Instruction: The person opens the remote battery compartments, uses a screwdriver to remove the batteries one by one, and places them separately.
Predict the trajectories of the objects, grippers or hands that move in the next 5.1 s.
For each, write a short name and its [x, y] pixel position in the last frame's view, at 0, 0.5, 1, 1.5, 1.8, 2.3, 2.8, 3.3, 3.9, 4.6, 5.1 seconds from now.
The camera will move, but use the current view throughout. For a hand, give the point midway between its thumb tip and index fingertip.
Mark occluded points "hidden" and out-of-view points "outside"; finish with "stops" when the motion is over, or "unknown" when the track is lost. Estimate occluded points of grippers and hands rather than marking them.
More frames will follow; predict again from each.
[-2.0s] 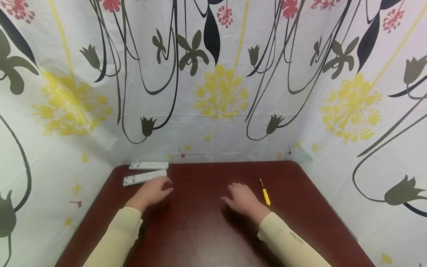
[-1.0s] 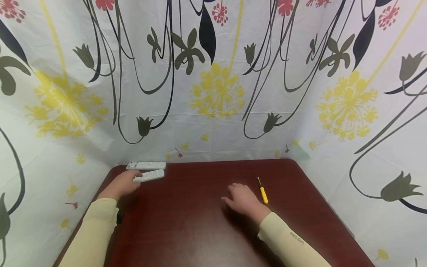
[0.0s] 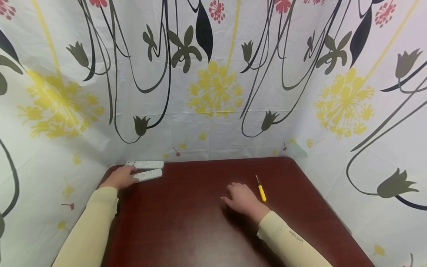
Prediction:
white remote control: [141, 177] [141, 177] [142, 176] [144, 177] [146, 177] [146, 177] [146, 177] [152, 177] [171, 179] [186, 182] [194, 184]
left hand: [139, 175] [141, 176] [143, 178] [143, 180] [146, 181] [148, 180] [149, 180] [156, 181] [175, 182] [189, 185] [197, 186]
right hand: [228, 197] [229, 197] [229, 197] [230, 198] [229, 197] [229, 198] [229, 198] [228, 196] [227, 195] [225, 192] [218, 185]

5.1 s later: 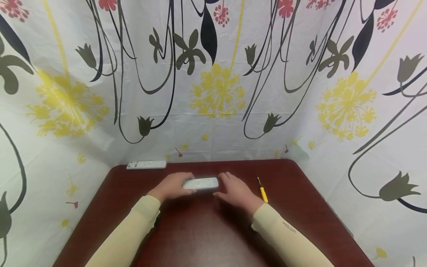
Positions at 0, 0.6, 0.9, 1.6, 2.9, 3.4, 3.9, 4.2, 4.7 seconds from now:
left hand: [199, 187] [206, 188] stops
right hand: [220, 186] [214, 187] [212, 187] [211, 188] [212, 189] [213, 188] [213, 188] stops

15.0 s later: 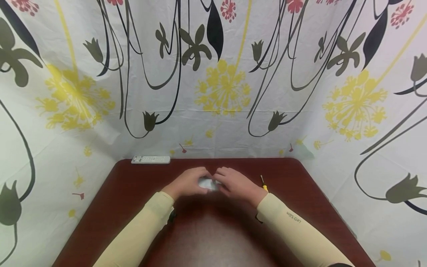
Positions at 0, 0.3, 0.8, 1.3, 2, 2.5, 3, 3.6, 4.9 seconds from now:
small white battery cover: [219, 182] [219, 182] [218, 182] [221, 176] [235, 167] [241, 163] [248, 159] [251, 154] hidden
right hand: [218, 184] [218, 183] [217, 182] [220, 177] [234, 166] [242, 163] [248, 160] [252, 154] [255, 155]

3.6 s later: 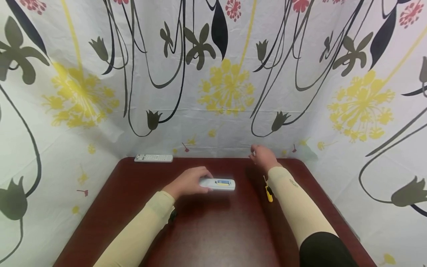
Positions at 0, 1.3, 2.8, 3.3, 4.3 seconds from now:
right hand: [255, 154] [258, 155] [257, 163] [255, 162] [246, 164]

